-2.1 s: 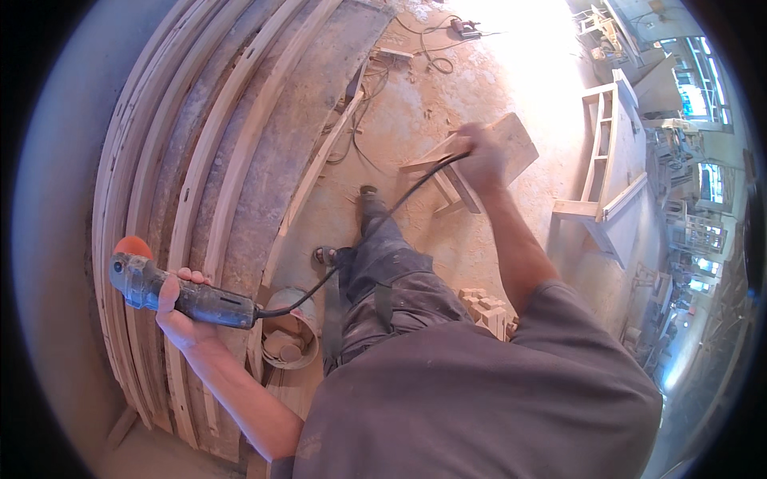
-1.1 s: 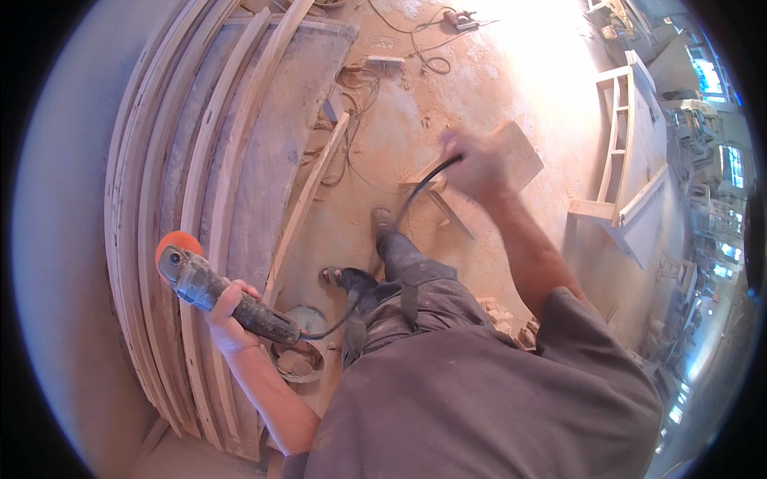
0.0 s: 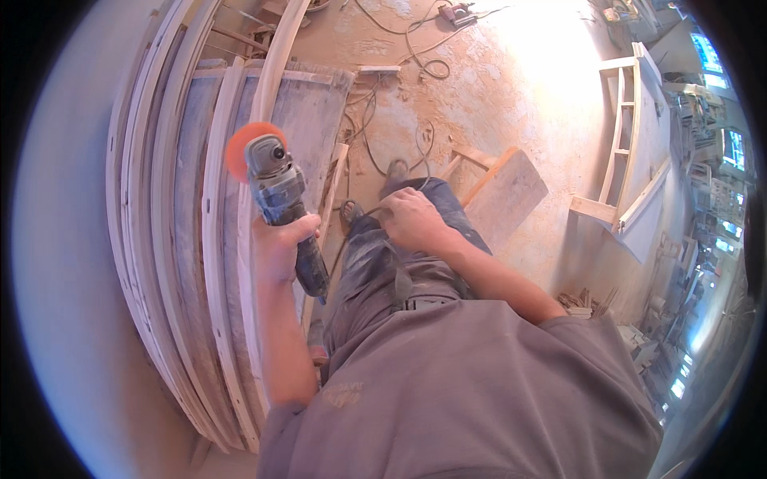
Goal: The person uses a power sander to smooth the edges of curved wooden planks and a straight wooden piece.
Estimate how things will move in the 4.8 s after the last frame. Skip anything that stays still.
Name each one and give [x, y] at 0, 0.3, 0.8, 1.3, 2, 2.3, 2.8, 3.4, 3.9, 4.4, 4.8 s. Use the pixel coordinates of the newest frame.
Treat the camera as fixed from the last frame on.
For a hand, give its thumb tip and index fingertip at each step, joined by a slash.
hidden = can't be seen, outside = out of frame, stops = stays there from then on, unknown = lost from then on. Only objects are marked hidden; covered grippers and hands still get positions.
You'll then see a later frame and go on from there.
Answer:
angle grinder sander with orange disc: [282, 204] [327, 99] [351, 32] [327, 33] [328, 32] [329, 31] [327, 38] [341, 41] [373, 44] [359, 23] [334, 7]
black power cord of the sander: [372, 212] [395, 100] [388, 98] [373, 141] [373, 148] [373, 152] [377, 148] [377, 148] hidden hidden hidden
white power strip: [379, 69] [379, 69] [379, 69] [379, 69] [392, 80] [392, 83] [395, 64] [409, 41] hidden hidden hidden
left hand: [313, 219]/[304, 214] [356, 116]/[348, 114] [367, 39]/[361, 44] [345, 39]/[330, 45] [341, 37]/[328, 45] [342, 35]/[329, 44] [340, 42]/[330, 47] [357, 47]/[348, 47] [391, 50]/[393, 55] [381, 22]/[378, 28] [350, 1]/[351, 6]
right hand: [390, 221]/[385, 205] [423, 156]/[419, 151] [429, 97]/[427, 103] [373, 93]/[375, 99] [384, 103]/[383, 110] [382, 104]/[382, 110] [400, 103]/[402, 111] [440, 117]/[440, 121] [420, 86]/[411, 94] [378, 59]/[372, 57] [355, 32]/[352, 33]

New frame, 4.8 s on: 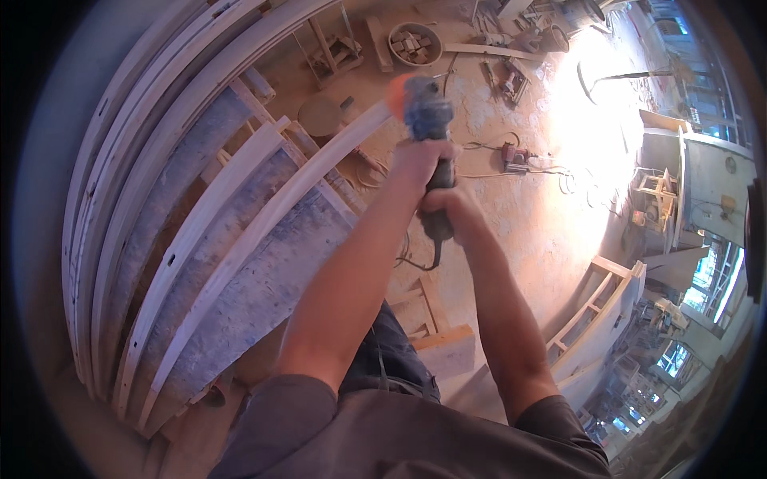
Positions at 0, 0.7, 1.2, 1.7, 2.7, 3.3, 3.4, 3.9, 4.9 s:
angle grinder sander with orange disc: [431, 144] [290, 268] [191, 363] [174, 391] [148, 426] [149, 421] [156, 422] [182, 449] [166, 414]
long curved wooden plank: [271, 213] [271, 213] [271, 213] [271, 213] [271, 213] [271, 213] [271, 213] [181, 307] [159, 377]
left hand: [451, 151]/[446, 154] [311, 276]/[317, 273] [198, 372]/[200, 368] [177, 394]/[180, 390] [147, 426]/[149, 425] [149, 423]/[151, 420] [155, 425]/[157, 422] [182, 448]/[182, 444] [166, 418]/[167, 416]
right hand: [426, 204]/[422, 193] [329, 319]/[326, 285] [227, 393]/[223, 378] [203, 410]/[199, 400] [164, 434]/[160, 427] [169, 434]/[165, 425] [175, 435]/[171, 424] [173, 353]/[155, 332] [177, 424]/[181, 416]

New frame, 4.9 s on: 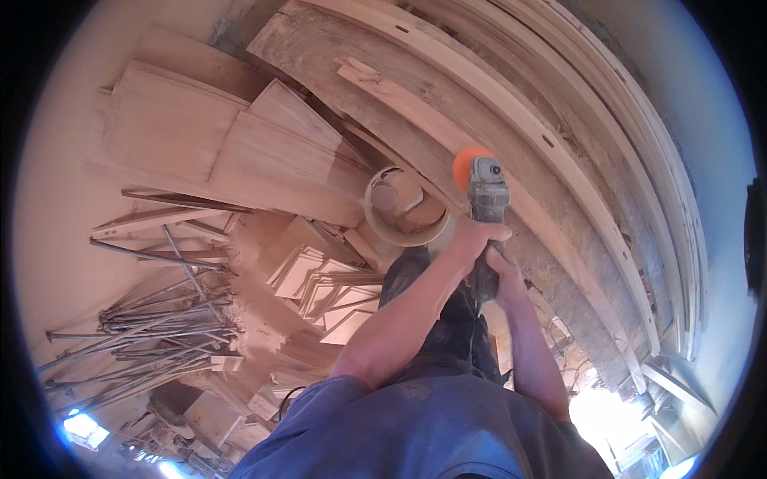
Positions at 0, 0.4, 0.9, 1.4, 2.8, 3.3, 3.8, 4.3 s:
angle grinder sander with orange disc: [487, 213] [387, 112] [373, 106] [419, 139] [529, 272] [551, 304] [519, 283] [471, 211]
left hand: [500, 229]/[496, 226] [406, 114]/[409, 121] [390, 111]/[393, 117] [437, 150]/[437, 159] [541, 292]/[538, 294] [547, 320]/[543, 316] [527, 304]/[523, 299] [490, 229]/[488, 232]
right hand: [491, 251]/[483, 246] [392, 135]/[395, 139] [370, 131]/[371, 140] [409, 174]/[412, 175] [516, 309]/[507, 300] [531, 331]/[522, 330] [505, 320]/[497, 315] [464, 253]/[460, 252]

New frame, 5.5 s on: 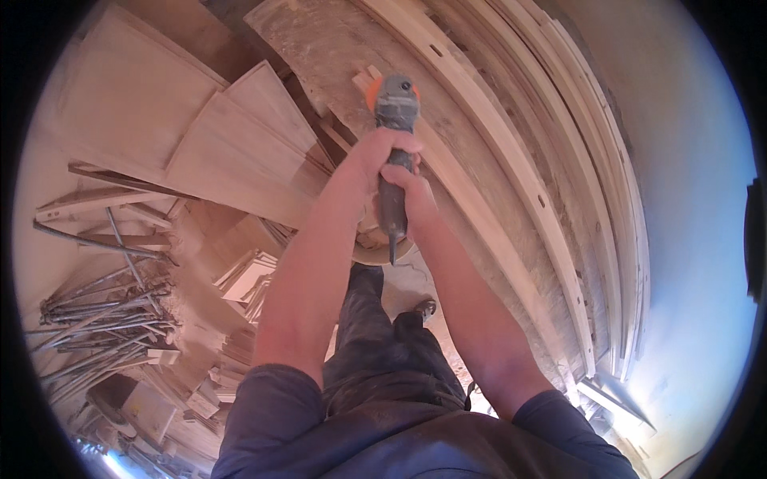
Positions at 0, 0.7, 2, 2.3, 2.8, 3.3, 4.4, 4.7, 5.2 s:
angle grinder sander with orange disc: [394, 138] [494, 305] [519, 354] [503, 339] [498, 350] [526, 353] [511, 300] [463, 225] [374, 124]
left hand: [417, 143]/[414, 147] [504, 315]/[499, 318] [519, 363]/[514, 364] [515, 351]/[513, 353] [504, 360]/[502, 362] [530, 370]/[526, 365] [512, 319]/[501, 310] [480, 243]/[470, 240] [392, 120]/[387, 121]
right hand: [386, 169]/[382, 176] [478, 328]/[468, 323] [508, 379]/[499, 375] [490, 367]/[481, 356] [490, 376]/[480, 369] [498, 383]/[498, 371] [484, 338]/[483, 329] [443, 275]/[444, 262] [359, 168]/[361, 163]

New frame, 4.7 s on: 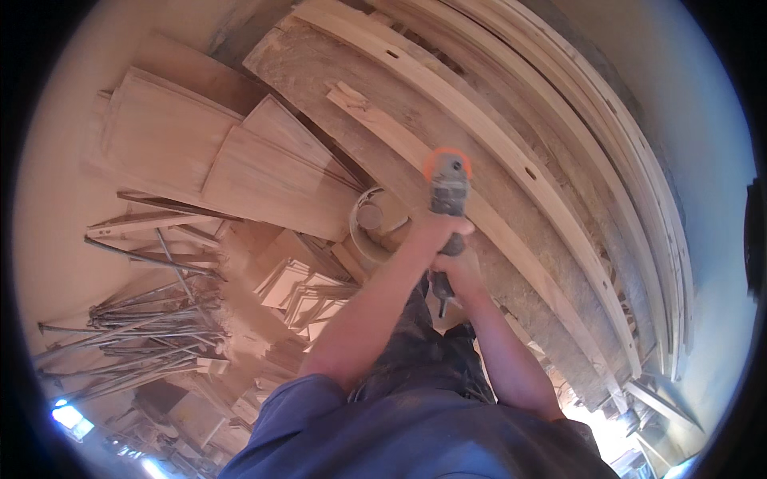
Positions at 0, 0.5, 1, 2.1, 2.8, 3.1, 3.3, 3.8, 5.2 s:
angle grinder sander with orange disc: [448, 210] [348, 130] [469, 264] [562, 372] [491, 283] [515, 310] [503, 297] [554, 353] [516, 307]
long curved wooden plank: [485, 218] [485, 218] [485, 218] [541, 284] [482, 232] stops
left hand: [468, 226]/[462, 226] [362, 123]/[361, 125] [488, 283]/[481, 283] [484, 242]/[514, 224] [509, 300]/[504, 299] [526, 328]/[519, 329] [517, 306]/[514, 308] [562, 369]/[555, 369] [530, 324]/[525, 326]
right hand: [430, 259]/[433, 248] [339, 169]/[344, 165] [447, 310]/[451, 294] [534, 392]/[531, 385] [470, 333]/[475, 311] [485, 357]/[489, 339] [485, 344]/[486, 327] [527, 387]/[529, 373] [492, 354]/[494, 335]

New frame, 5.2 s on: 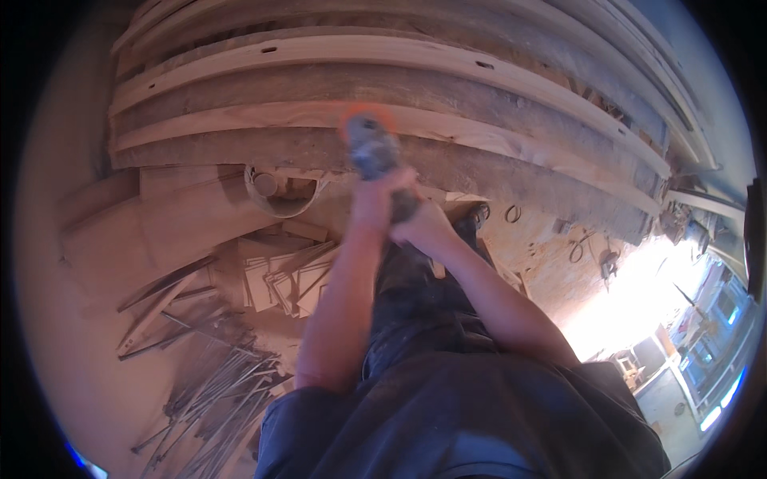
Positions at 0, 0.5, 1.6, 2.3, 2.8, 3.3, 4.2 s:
angle grinder sander with orange disc: [381, 168] [381, 166] [418, 172] [600, 217] [536, 199] [606, 219] [640, 243]
left hand: [406, 175]/[407, 181] [403, 169]/[404, 176] [440, 174]/[438, 175] [605, 230]/[597, 227] [550, 201]/[549, 207] [617, 228]/[613, 232] [646, 256]/[641, 255]
right hand: [394, 236]/[399, 213] [391, 233]/[394, 217] [425, 235]/[423, 225] [583, 264]/[578, 249] [535, 253]/[529, 241] [598, 264]/[589, 252] [629, 279]/[624, 267]

